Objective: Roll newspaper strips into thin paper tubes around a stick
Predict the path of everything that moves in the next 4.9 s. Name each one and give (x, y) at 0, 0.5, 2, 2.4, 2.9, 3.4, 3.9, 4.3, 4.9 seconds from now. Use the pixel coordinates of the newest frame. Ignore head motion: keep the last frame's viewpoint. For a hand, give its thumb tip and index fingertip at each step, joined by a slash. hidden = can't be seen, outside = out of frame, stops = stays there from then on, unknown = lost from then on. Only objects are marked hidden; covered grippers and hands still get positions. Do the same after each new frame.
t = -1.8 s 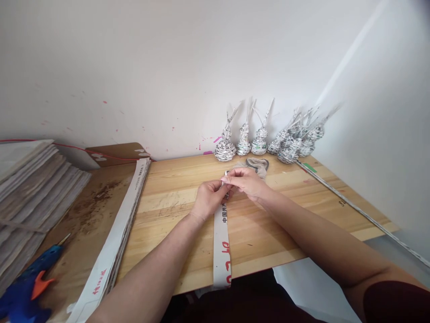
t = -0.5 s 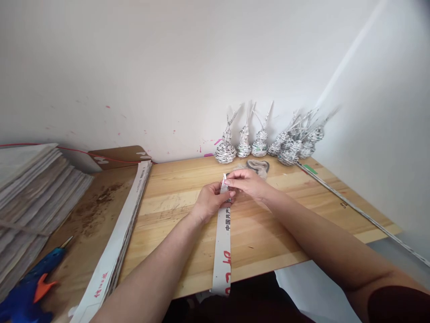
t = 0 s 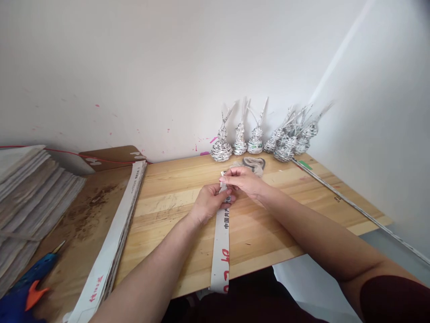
right hand: (220, 180)/(225, 182) (220, 184)/(222, 184) (222, 181)/(228, 183) (223, 178)/(226, 181) (224, 178)/(224, 183) (223, 177)/(228, 181) (223, 177)/(226, 183) (222, 178)/(225, 183) (229, 176)/(230, 170)

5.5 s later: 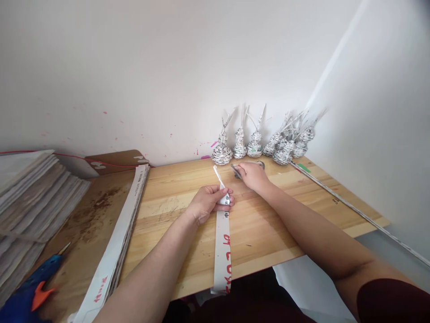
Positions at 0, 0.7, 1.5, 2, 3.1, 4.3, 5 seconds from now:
left hand: (232, 189)/(232, 194) (236, 195)/(238, 198) (237, 198)/(239, 203) (238, 200)/(240, 205) stops
right hand: (234, 167)/(236, 171) (222, 183)/(220, 188) (223, 182)/(228, 186) (225, 176)/(222, 181) (228, 173)/(227, 179) stops

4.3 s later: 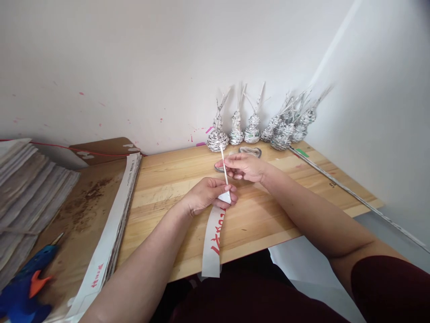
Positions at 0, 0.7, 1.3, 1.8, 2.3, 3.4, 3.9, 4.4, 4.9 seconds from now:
white newspaper strip with red and black print: (217, 214) (218, 213) (214, 202) (214, 200) (213, 199) (220, 207) stops
left hand: (235, 187)/(236, 190) (235, 188)/(237, 191) (215, 164)/(218, 167) (209, 163)/(212, 164) (206, 162)/(210, 163) (229, 181)/(234, 184) (232, 183)/(235, 186) stops
right hand: (222, 162)/(221, 167) (222, 161)/(224, 166) (213, 177)/(215, 171) (210, 177)/(217, 179) (212, 174)/(216, 174) (215, 168)/(214, 173) (215, 169)/(221, 172) (217, 167)/(217, 170) (217, 165)/(220, 169)

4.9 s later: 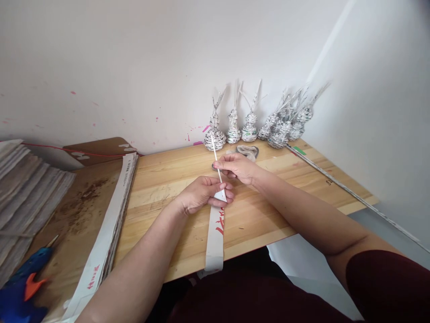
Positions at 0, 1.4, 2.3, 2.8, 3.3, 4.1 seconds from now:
white newspaper strip with red and black print: (218, 209) (216, 208) (212, 201) (210, 200) (212, 202) (216, 206)
left hand: (228, 185)/(232, 188) (229, 186)/(233, 188) (222, 177)/(225, 183) (220, 174)/(223, 178) (221, 176)/(225, 179) (227, 181)/(232, 184)
right hand: (214, 164)/(216, 168) (218, 162)/(215, 169) (221, 157)/(229, 163) (226, 160)/(227, 161) (220, 156)/(217, 152) (214, 164)/(215, 170)

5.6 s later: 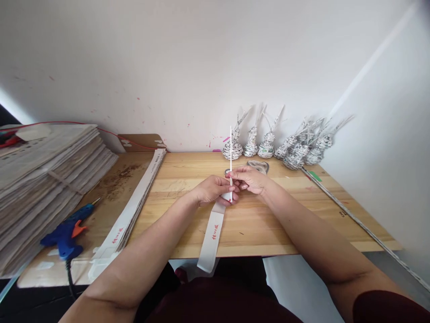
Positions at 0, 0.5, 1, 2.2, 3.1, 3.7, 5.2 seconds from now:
white newspaper strip with red and black print: (220, 205) (218, 209) (221, 196) (205, 167) stops
left hand: (239, 188)/(239, 194) (235, 193)/(232, 196) (230, 208)/(224, 203) (224, 176)/(224, 175) (221, 175)/(220, 174) (220, 178)/(220, 178) (219, 173)/(219, 173)
right hand: (229, 175)/(229, 178) (225, 185)/(220, 184) (225, 177)/(228, 178) (223, 173)/(226, 172) (220, 175)/(224, 173) (222, 176)/(225, 174) (220, 175)/(221, 174)

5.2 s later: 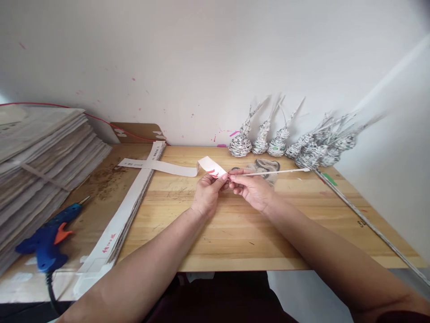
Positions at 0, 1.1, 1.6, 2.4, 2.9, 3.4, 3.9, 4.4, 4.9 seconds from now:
left hand: (229, 175)/(228, 174) (225, 172)/(219, 172) (227, 175)/(221, 173) (226, 174)/(225, 175) (227, 174)/(222, 173) (226, 173)/(221, 173) (226, 173)/(221, 173) (227, 174)/(223, 175) (228, 174)/(224, 174)
right hand: (230, 177)/(231, 175) (228, 175)/(229, 179) (233, 180)/(227, 178) (234, 179)/(232, 179) (234, 181)/(233, 184) (233, 182)/(235, 186) (233, 183)/(235, 190) (229, 183)/(234, 195) (244, 168)/(247, 174)

